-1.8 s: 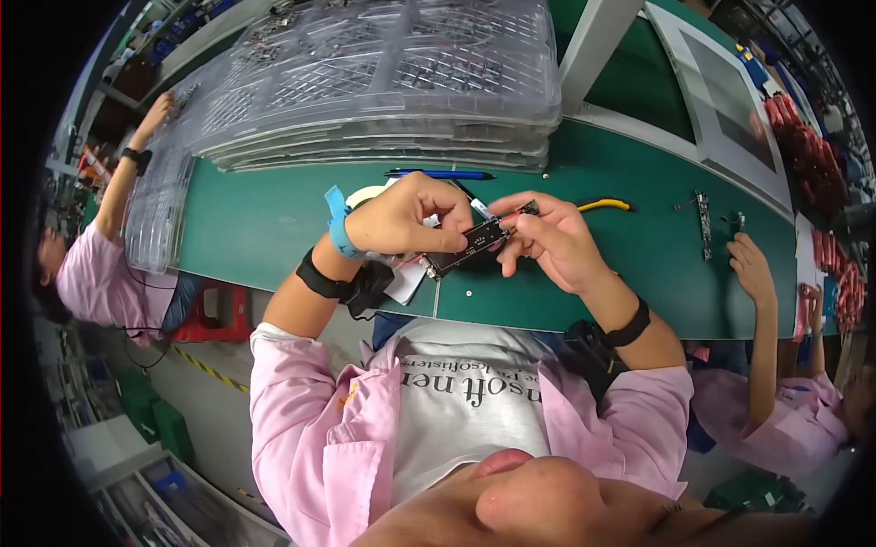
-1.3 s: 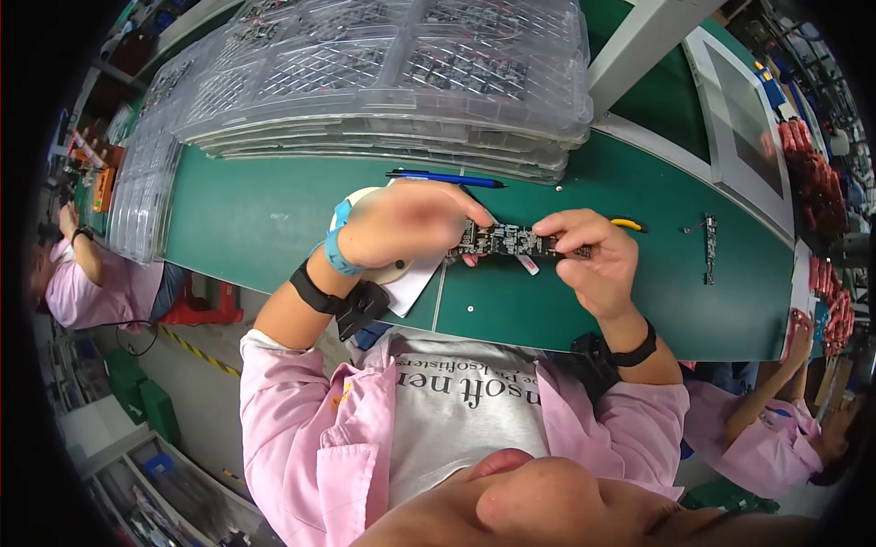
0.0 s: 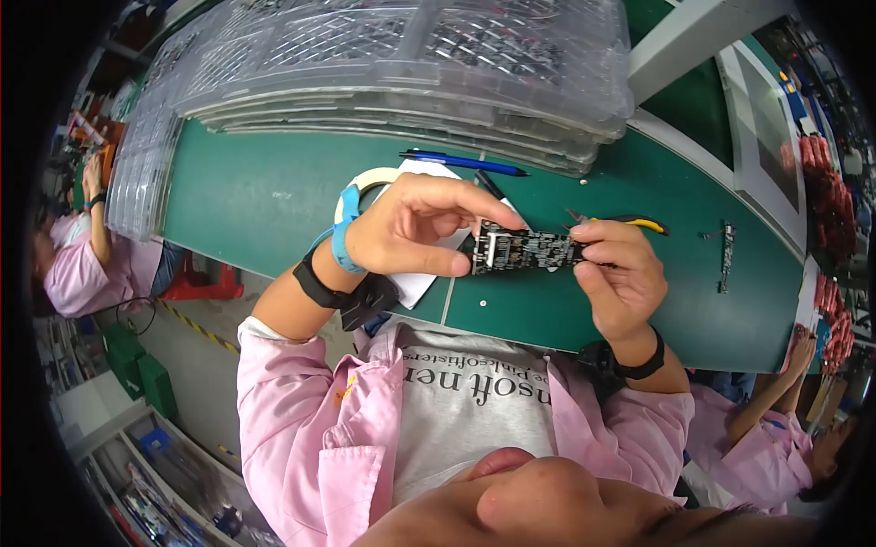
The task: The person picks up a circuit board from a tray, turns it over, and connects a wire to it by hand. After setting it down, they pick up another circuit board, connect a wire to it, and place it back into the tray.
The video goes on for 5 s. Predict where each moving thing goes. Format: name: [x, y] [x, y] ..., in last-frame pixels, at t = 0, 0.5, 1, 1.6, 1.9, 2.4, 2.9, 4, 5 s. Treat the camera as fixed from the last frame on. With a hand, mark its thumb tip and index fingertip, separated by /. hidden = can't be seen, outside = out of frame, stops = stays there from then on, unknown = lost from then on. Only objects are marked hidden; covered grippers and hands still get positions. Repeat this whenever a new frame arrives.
black circuit board with red wires: [524, 249] [522, 225] [487, 293] [484, 299] [477, 291] [475, 291] [513, 267] [749, 280] [780, 339]
left hand: [468, 269]/[508, 216] [485, 238]/[512, 195] [487, 276]/[506, 270] [486, 280]/[491, 281] [479, 270]/[489, 272] [474, 266]/[489, 269] [490, 268]/[516, 241] [497, 240]/[518, 229] outside
right hand: [579, 260]/[591, 248] [590, 228]/[572, 223] [555, 262]/[557, 219] [545, 270]/[544, 263] [557, 266]/[553, 254] [574, 256]/[572, 261] [599, 246]/[598, 258] [747, 261]/[752, 265] [581, 210]/[581, 207]

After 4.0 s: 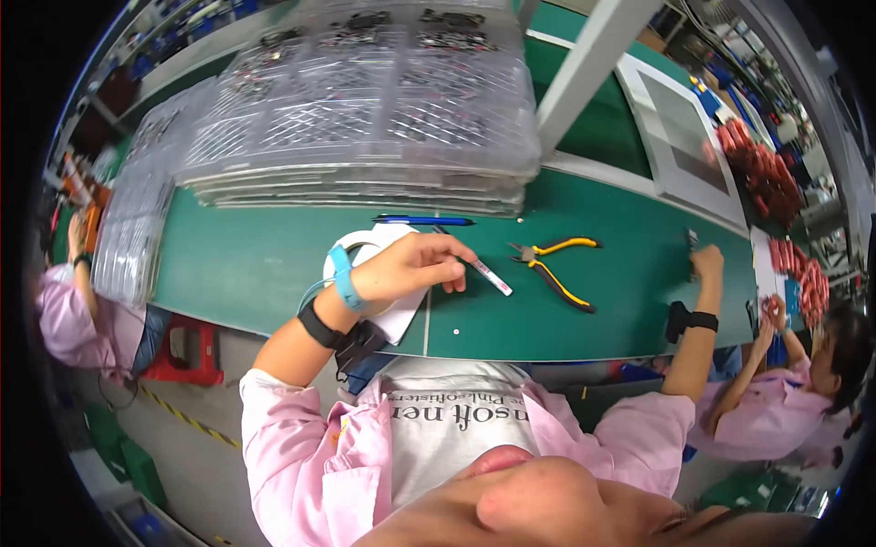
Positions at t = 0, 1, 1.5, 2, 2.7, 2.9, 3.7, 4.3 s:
black circuit board with red wires: [697, 271] [742, 306] stops
black circuit board with red wires: hidden [380, 32] [361, 60] [412, 185] [402, 200] [423, 218] [479, 226] [482, 225]
left hand: [458, 271]/[473, 263] [391, 31]/[378, 33] [340, 53]/[348, 42] [388, 174]/[396, 161] [384, 191]/[390, 177] [408, 211]/[410, 196] [443, 221]/[448, 210] [441, 228]/[451, 209]
right hand: [689, 255]/[695, 256] [519, 240]/[519, 239] [676, 268]/[653, 219] [740, 398]/[703, 391] [717, 297]/[650, 276] [519, 231]/[509, 198] [541, 245]/[538, 220] [545, 241]/[540, 220]

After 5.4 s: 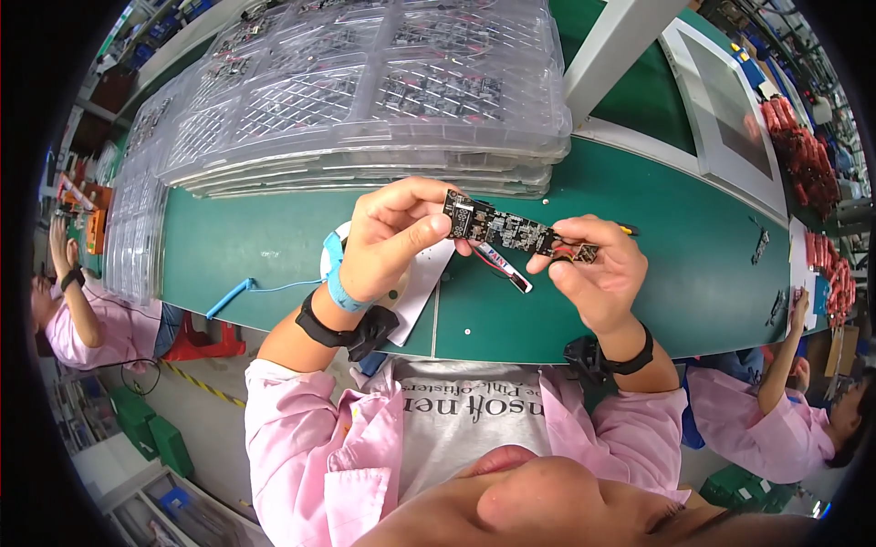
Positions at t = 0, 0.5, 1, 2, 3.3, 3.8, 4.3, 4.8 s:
black circuit board with red wires: [498, 227] [497, 230] [507, 240] [508, 245] [489, 288] [715, 223] [725, 283] [725, 283]
left hand: [446, 225]/[462, 201] [441, 225]/[464, 204] [443, 221]/[463, 183] [443, 240]/[474, 212] [464, 247]/[486, 249] [401, 185]/[407, 162] outside outside
right hand: [557, 259]/[559, 226] [549, 258]/[557, 222] [558, 251]/[556, 234] [614, 233]/[567, 239] [564, 230]/[551, 234] [721, 231]/[723, 221] [573, 237]/[577, 212] [566, 243]/[565, 230]

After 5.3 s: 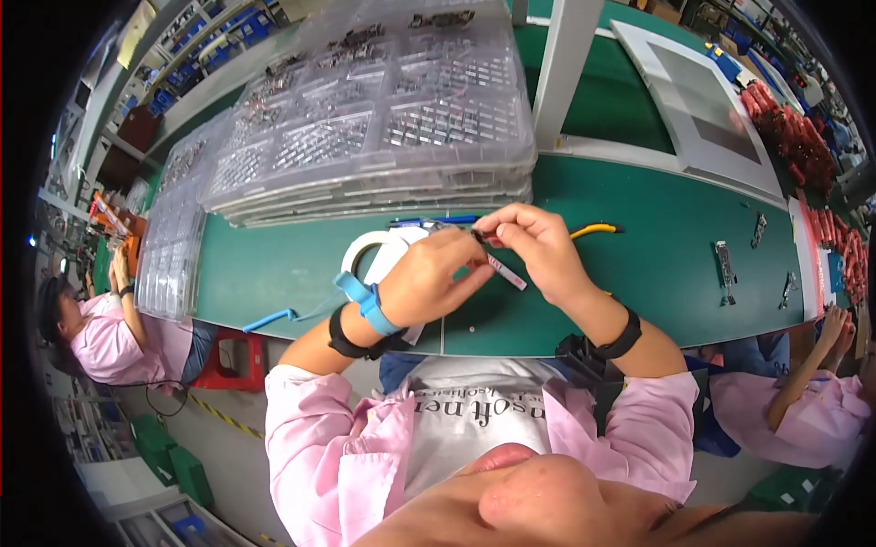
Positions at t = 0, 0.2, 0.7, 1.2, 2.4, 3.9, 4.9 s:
black circuit board with red wires: [465, 232] [469, 245] [482, 241] [481, 243] [471, 240] [480, 247] [470, 282]
left hand: [482, 272]/[478, 263] [459, 258]/[460, 235] [442, 265]/[450, 216] [437, 265]/[448, 218] [433, 267]/[445, 217] [442, 258]/[456, 222] [443, 276]/[461, 259]
right hand: [498, 230]/[484, 222] [506, 239]/[496, 233] [538, 237]/[532, 229] [549, 244]/[543, 230] unknown

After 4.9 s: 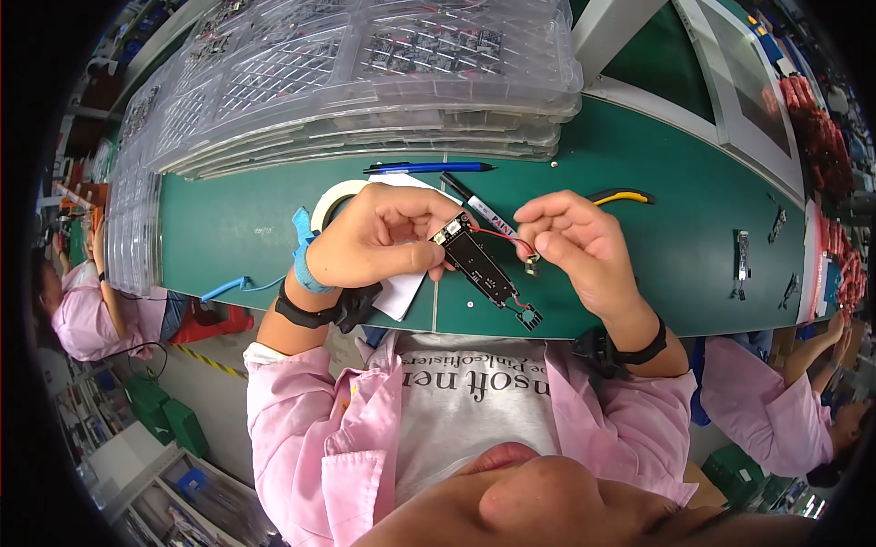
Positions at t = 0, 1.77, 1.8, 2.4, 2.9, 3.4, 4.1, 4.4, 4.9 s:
black circuit board with red wires: [476, 264] [495, 259] [502, 249] [640, 211] [722, 190] stops
black circuit board with red wires: hidden hidden hidden hidden [236, 13] outside [500, 193] [492, 184] [507, 177]
left hand: [441, 257]/[466, 232] [461, 257]/[491, 230] [464, 252]/[494, 223] [409, 169]/[430, 151] [240, 31]/[238, 26] [221, 5]/outside [443, 207]/[469, 186] [433, 190]/[458, 168] [453, 180]/[469, 158]
right hand: [532, 248]/[516, 211] [527, 241]/[507, 228] [521, 247]/[502, 228] [689, 177]/[710, 148] [621, 180]/[626, 152] [617, 170]/[617, 151] [549, 194]/[543, 165] [558, 194]/[553, 178] [557, 182]/[545, 167]

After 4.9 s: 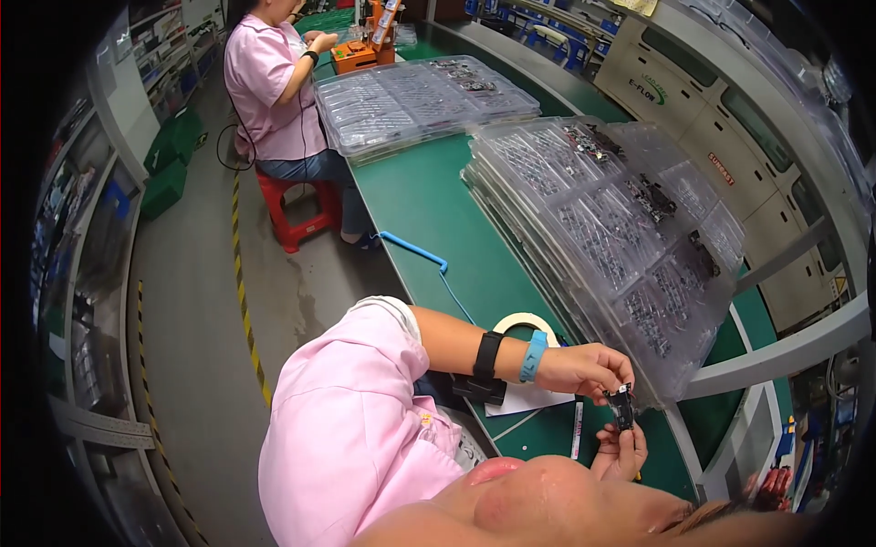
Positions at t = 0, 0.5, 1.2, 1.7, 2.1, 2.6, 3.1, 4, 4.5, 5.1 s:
black circuit board with red wires: hidden hidden hidden hidden hidden hidden hidden [594, 150] [594, 150] [624, 125]
left hand: [619, 389]/[630, 387] [623, 382]/[631, 382] [621, 384]/[629, 384] [613, 373]/[625, 374] [609, 381]/[624, 383] [609, 379]/[627, 380] [613, 386]/[624, 381] outside [565, 127]/[564, 124] [603, 133]/[603, 130]
right hand: [629, 429]/[628, 419] [642, 432]/[640, 415] [640, 435]/[638, 418] [651, 436]/[642, 414] [655, 447]/[640, 425] [654, 447]/[640, 424] [643, 441]/[642, 425] [620, 433]/[613, 425] [605, 434]/[599, 428] [607, 436]/[599, 431]

